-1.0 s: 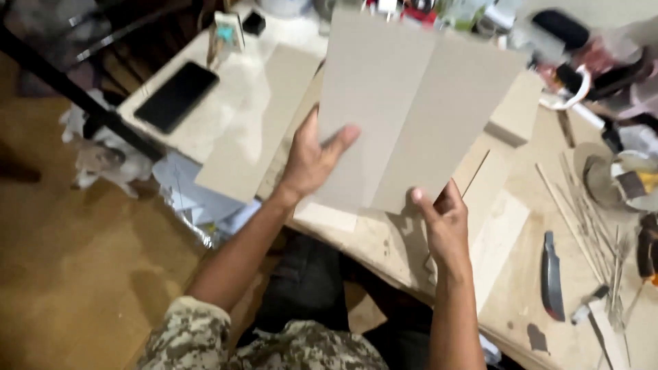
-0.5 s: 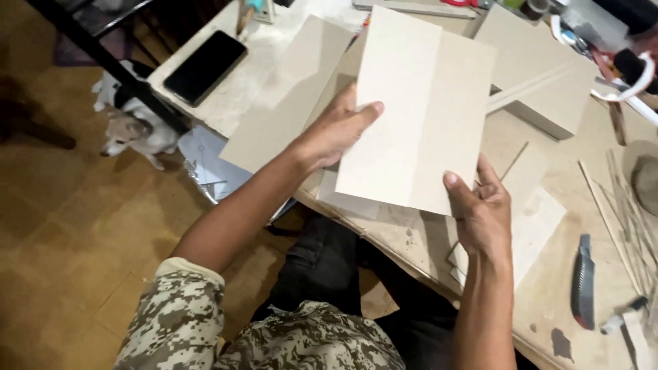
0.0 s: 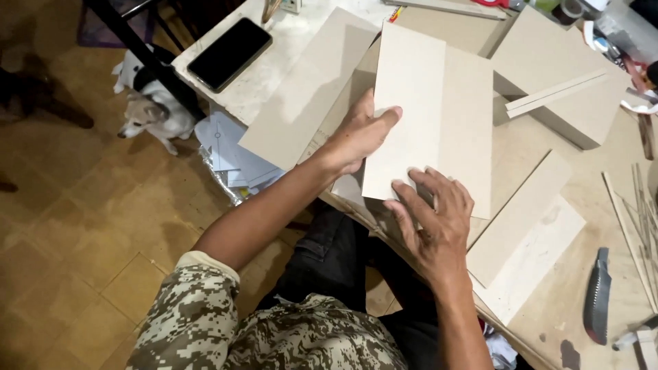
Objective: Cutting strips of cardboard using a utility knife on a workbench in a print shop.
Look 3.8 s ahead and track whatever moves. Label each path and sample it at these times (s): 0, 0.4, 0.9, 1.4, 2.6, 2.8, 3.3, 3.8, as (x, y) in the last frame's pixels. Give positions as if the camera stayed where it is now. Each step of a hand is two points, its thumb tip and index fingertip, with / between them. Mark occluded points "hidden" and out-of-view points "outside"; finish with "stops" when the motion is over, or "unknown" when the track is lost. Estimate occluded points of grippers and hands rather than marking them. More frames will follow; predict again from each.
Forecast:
wide cardboard sheet: (463, 128) (462, 128) (461, 111) (422, 139) (422, 127) (421, 126) (475, 235) (464, 248)
narrow rectangular cardboard panel: (407, 113) (402, 113) (392, 94) (377, 127) (380, 116) (378, 113) (480, 152) (477, 176)
left hand: (400, 105)/(396, 95) (393, 111)/(388, 100) (379, 136)/(367, 121) (365, 158)/(352, 131) (355, 163)/(357, 145) (356, 161)/(359, 145) (393, 187)/(394, 102) (407, 198)/(427, 121)
right hand: (386, 203)/(392, 187) (383, 203)/(400, 183) (460, 117)/(544, 55) (474, 98)/(478, 75) (477, 97)/(521, 22) (475, 97)/(524, 24) (580, 163)/(600, 143) (535, 193)/(544, 178)

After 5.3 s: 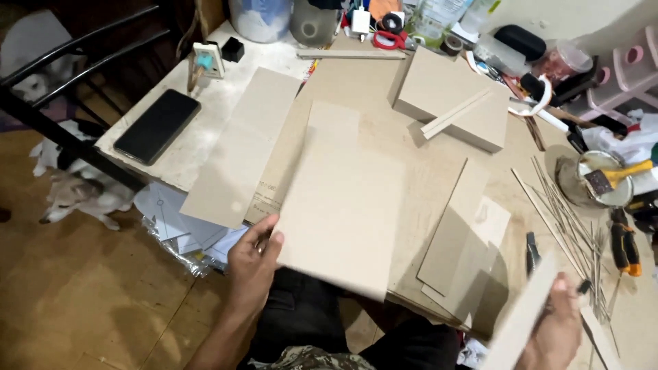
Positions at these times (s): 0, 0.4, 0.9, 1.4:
wide cardboard sheet: (341, 214) (357, 184) stops
narrow rectangular cardboard panel: (522, 313) (455, 312) (452, 302) (396, 270)
left hand: (283, 236)/(279, 217) (314, 224)/(304, 200) (437, 316)/(440, 285) (376, 286)/(370, 261)
right hand: (558, 282)/(559, 275) (541, 275)/(542, 263) (531, 274)/(534, 262) (585, 299)/(575, 293)

